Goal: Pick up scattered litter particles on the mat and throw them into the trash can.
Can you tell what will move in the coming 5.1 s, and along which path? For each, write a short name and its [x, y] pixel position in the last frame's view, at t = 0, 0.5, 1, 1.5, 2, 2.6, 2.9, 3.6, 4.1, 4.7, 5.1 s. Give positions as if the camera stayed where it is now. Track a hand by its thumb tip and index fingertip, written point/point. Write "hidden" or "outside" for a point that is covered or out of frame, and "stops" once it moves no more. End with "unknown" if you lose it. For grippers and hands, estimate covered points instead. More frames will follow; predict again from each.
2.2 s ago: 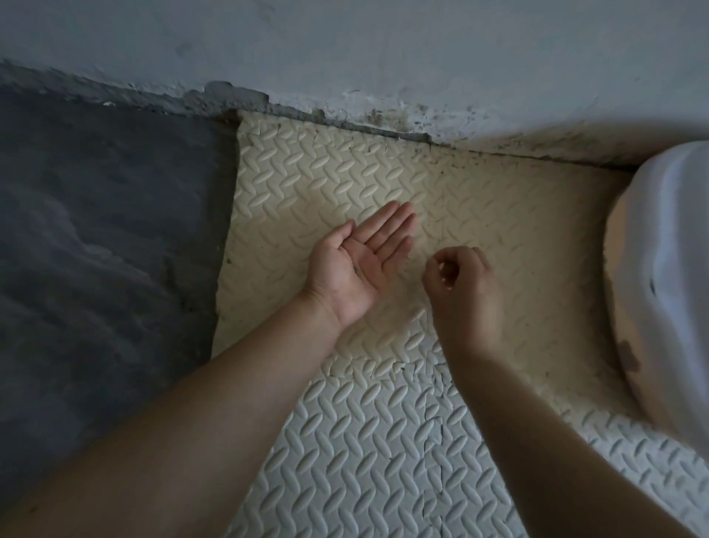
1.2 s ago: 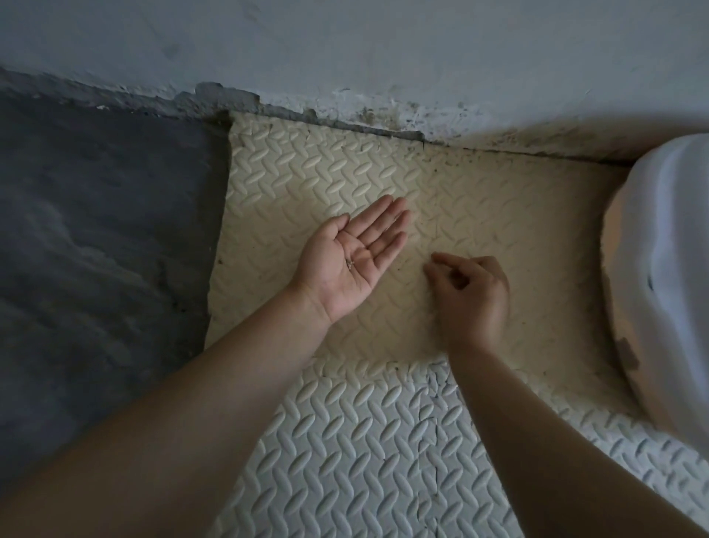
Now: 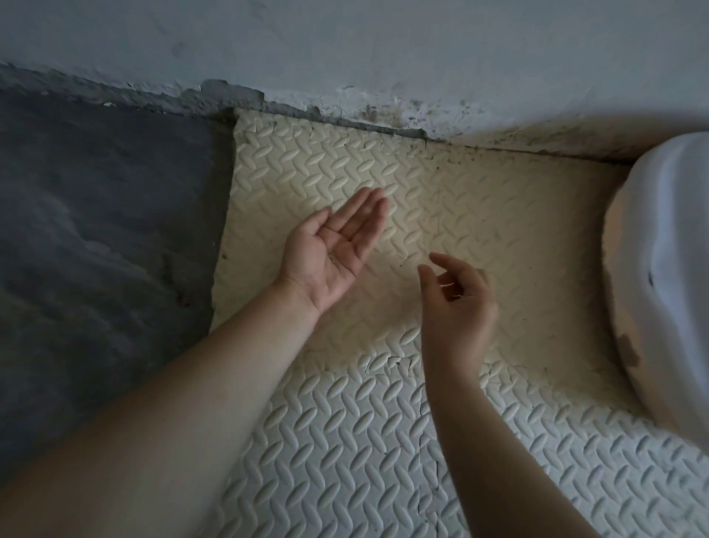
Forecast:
small gray litter particles: [331, 257] [322, 250] [333, 258] [345, 275] [337, 296] [325, 325] [301, 350] [248, 356] [182, 310] [242, 309] [321, 326]
left hand: [338, 205]/[384, 196] [327, 202]/[371, 191] [333, 212]/[381, 204] [348, 227]/[397, 219] [389, 240]/[448, 241] [342, 267]/[392, 272] [318, 288]/[370, 295] [258, 292]/[297, 283] [178, 254]/[208, 233] [243, 253]/[280, 236] [388, 285]/[441, 288]
right hand: [423, 264]/[429, 249] [398, 260]/[401, 256] [405, 255]/[410, 258] [394, 261]/[392, 264] [385, 290]/[382, 285] [393, 372]/[399, 357] [396, 362]/[397, 359] [281, 365]/[279, 346] [271, 318]/[280, 303] [287, 301]/[286, 301] [379, 343]/[378, 339]

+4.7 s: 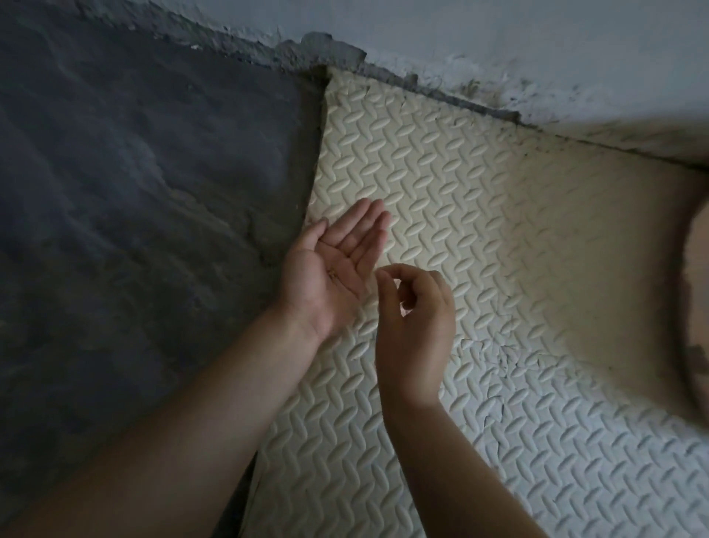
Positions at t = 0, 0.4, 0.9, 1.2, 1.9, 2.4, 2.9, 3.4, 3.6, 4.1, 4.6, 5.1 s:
small gray litter particles: [332, 275] [410, 301] [509, 334] [492, 320] [485, 317] [502, 325] [521, 333] [499, 319] [489, 321] [484, 323] [478, 323] [480, 318]
left hand: [334, 219]/[385, 207] [482, 268]/[551, 277] [537, 288]/[587, 298] [524, 284]/[565, 294] [513, 285]/[563, 302] [528, 277]/[593, 287] [540, 284]/[608, 299] [521, 269]/[577, 276] [509, 269]/[569, 277] [507, 273]/[562, 278] [496, 269]/[561, 280] [509, 287]/[577, 301]
right hand: [382, 273]/[379, 273] [485, 324]/[475, 320] [624, 376]/[635, 372] [631, 369]/[638, 364] [600, 309]/[597, 311] [556, 313]/[545, 318] [561, 338]/[564, 331] [637, 366]/[638, 363] [634, 370]/[630, 368] [638, 355]/[627, 352] [627, 348]/[616, 349] [500, 338]/[491, 333]

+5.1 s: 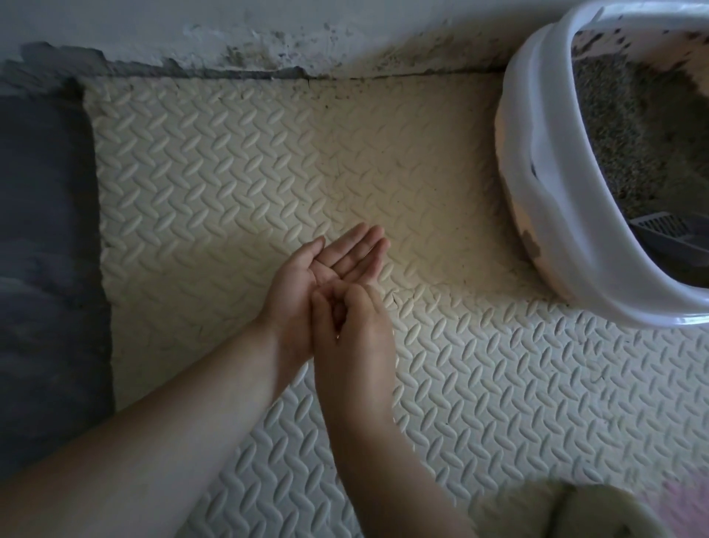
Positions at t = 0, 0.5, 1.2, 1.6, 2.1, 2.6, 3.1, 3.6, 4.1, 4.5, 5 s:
left hand: [331, 240]/[381, 232] [304, 221]/[350, 207] unknown
right hand: [318, 293]/[317, 291] [311, 266]/[303, 262] unknown

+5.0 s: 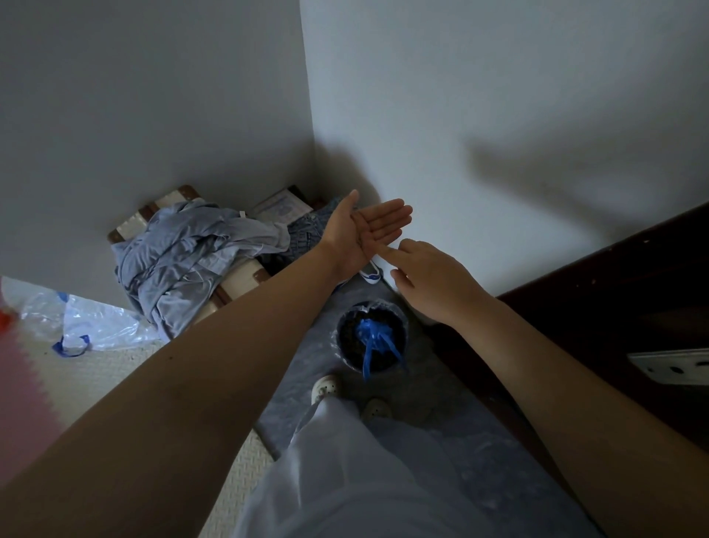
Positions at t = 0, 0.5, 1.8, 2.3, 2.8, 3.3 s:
left hand: [360, 195]/[404, 211] [363, 203]/[407, 222] [365, 211]/[407, 231] [370, 209]/[413, 228] [377, 208]/[414, 224] [378, 215]/[413, 228]
right hand: [393, 267]/[373, 237] [379, 276]/[361, 244] [378, 287]/[366, 252] [380, 287]/[369, 248] [386, 303]/[375, 260] [404, 326]/[391, 288]

